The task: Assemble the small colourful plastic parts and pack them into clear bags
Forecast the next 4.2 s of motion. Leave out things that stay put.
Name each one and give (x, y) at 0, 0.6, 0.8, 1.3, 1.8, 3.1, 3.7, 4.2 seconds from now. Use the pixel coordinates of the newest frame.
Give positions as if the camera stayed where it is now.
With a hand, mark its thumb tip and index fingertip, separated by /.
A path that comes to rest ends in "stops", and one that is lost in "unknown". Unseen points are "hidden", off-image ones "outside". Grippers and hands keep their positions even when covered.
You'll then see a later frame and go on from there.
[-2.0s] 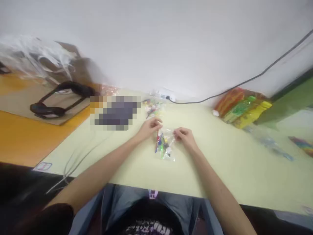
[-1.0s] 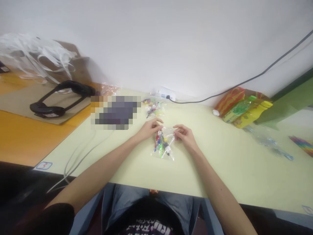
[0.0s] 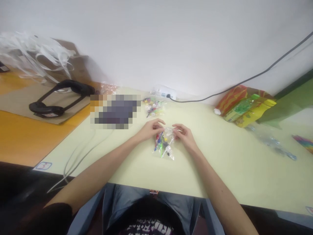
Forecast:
small clear plastic bag: (164, 142) (166, 139) (165, 140) (167, 134) (160, 121) (162, 122) (166, 132) (165, 131)
white plastic stick part: (169, 149) (169, 146) (169, 147) (169, 142) hidden hidden hidden (162, 136)
green plastic stick part: (162, 148) (163, 143) (162, 144) (164, 138) hidden hidden hidden hidden
yellow plastic stick part: (166, 139) (168, 136) (168, 137) (171, 133) hidden hidden hidden hidden
left hand: (166, 130)/(165, 126) (166, 129)/(166, 121) (167, 130)/(167, 121) (166, 128)/(164, 117) (160, 128)/(164, 122) (160, 129)/(162, 117) (166, 141)/(168, 122) (163, 125)/(162, 115)
right hand: (173, 130)/(172, 127) (174, 128)/(175, 129) (172, 129)/(172, 127) (174, 128)/(175, 130) (169, 131)/(175, 119) (177, 128)/(177, 125) (170, 133)/(170, 125) (173, 132)/(174, 125)

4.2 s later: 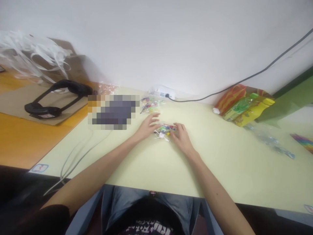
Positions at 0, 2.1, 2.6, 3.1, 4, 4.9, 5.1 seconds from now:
small clear plastic bag: (164, 131) (145, 93) (176, 121) (192, 121) (191, 125) stops
black plastic stick part: hidden (156, 127) (157, 126) (157, 126) (160, 132) (160, 131) (159, 129)
white plastic stick part: (161, 136) (167, 141) stops
left hand: (162, 125)/(160, 115) (143, 78)/(146, 66) (166, 111)/(167, 104) (165, 129)/(167, 120) (160, 124)/(163, 121) (159, 123)/(160, 122) (157, 121)/(158, 120)
right hand: (172, 132)/(173, 125) (188, 121)/(179, 122) (184, 124)/(183, 125) (197, 123)/(200, 122) (161, 141)/(162, 126) (167, 143)/(166, 137) (165, 141)/(166, 132)

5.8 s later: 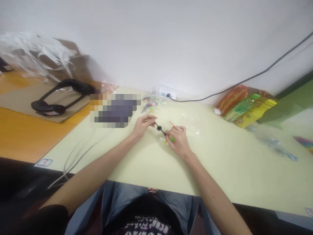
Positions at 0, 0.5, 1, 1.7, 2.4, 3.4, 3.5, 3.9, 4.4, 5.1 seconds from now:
black plastic stick part: (159, 129) (161, 129) (163, 131) (163, 127) (167, 128) (164, 128) (164, 129) (167, 128) (151, 137) (151, 142)
small black round plastic piece: hidden hidden hidden hidden hidden hidden hidden (151, 130) (146, 135) (148, 137)
left hand: (156, 120)/(156, 119) (157, 121)/(158, 116) (161, 126)/(166, 131) (164, 130)/(162, 126) (167, 134)/(168, 129) (165, 135)/(164, 134) (164, 136)/(163, 134) (154, 134)/(153, 131) (148, 139)/(151, 136) (149, 140)/(153, 137)
right hand: (166, 135)/(165, 136) (165, 136)/(165, 138) (169, 132)/(167, 133) (164, 134)/(167, 134) (167, 133)/(167, 135) (166, 135)/(167, 142) (166, 135)/(167, 142) (169, 135)/(169, 142) (149, 142)/(151, 150) (174, 147)/(171, 145)

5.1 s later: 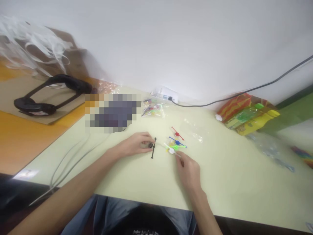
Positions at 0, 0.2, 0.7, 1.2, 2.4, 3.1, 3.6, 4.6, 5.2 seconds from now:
white plastic stick part: (172, 151) (171, 155) (174, 159) (173, 136) (166, 141) (170, 139) (168, 142) (163, 148) (164, 146)
left hand: (152, 149)/(155, 145) (151, 149)/(154, 145) (153, 151)/(155, 145) (172, 145)/(175, 137) (170, 145)/(167, 140) (170, 143)/(170, 137) (165, 143)/(162, 143) (162, 136)/(165, 130) (159, 147)/(166, 147)
right hand: (178, 156)/(175, 154) (178, 157)/(174, 157) (178, 159)/(176, 159) (178, 134)/(173, 131) (167, 144)/(164, 145) (172, 143)/(171, 145) (172, 142)/(172, 146) (166, 157)/(167, 163) (165, 154)/(167, 160)

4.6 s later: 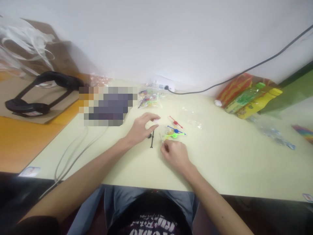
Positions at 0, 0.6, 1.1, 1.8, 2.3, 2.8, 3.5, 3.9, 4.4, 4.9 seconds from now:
green plastic stick part: (175, 136) (175, 136) (175, 136) (170, 137) (169, 135) (171, 138) (170, 138) (174, 129) stops
left hand: (158, 125)/(161, 119) (156, 137)/(163, 136) (156, 139)/(161, 140) (158, 140)/(162, 139) (158, 141)/(162, 139) (156, 141)/(160, 139) (162, 143)/(164, 137) (163, 144)/(164, 140) (162, 144)/(162, 143) (161, 144)/(162, 142)
right hand: (165, 146)/(166, 151) (164, 143)/(166, 149) (161, 144)/(165, 146) (169, 139)/(168, 142) (174, 139)/(170, 137) (174, 140)/(170, 139) (176, 140)/(172, 141) (180, 133)/(176, 133) (173, 135)/(166, 131) (176, 134)/(170, 135)

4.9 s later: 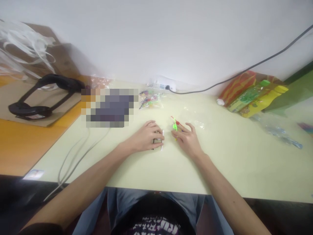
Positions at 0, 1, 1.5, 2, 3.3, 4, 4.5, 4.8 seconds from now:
green plastic stick part: (175, 127) (166, 132) (168, 138) (167, 134) (166, 135) (181, 129) (171, 143) (168, 138)
yellow plastic stick part: (172, 136) (179, 132) stops
small green round plastic piece: hidden hidden hidden hidden hidden (164, 134) (166, 140) (164, 140)
left hand: (163, 144)/(164, 143) (164, 136)/(165, 129) (167, 142)/(167, 136) (167, 139)/(167, 134) (166, 139)/(164, 137) (163, 136)/(162, 135) (166, 144)/(167, 140) (167, 145)/(165, 140)
right hand: (178, 134)/(172, 135) (168, 143)/(165, 138) (171, 139)/(170, 130) (170, 145)/(170, 144) (171, 141)/(172, 149) (183, 138)/(185, 148) (173, 147)/(176, 154) (171, 145)/(175, 153)

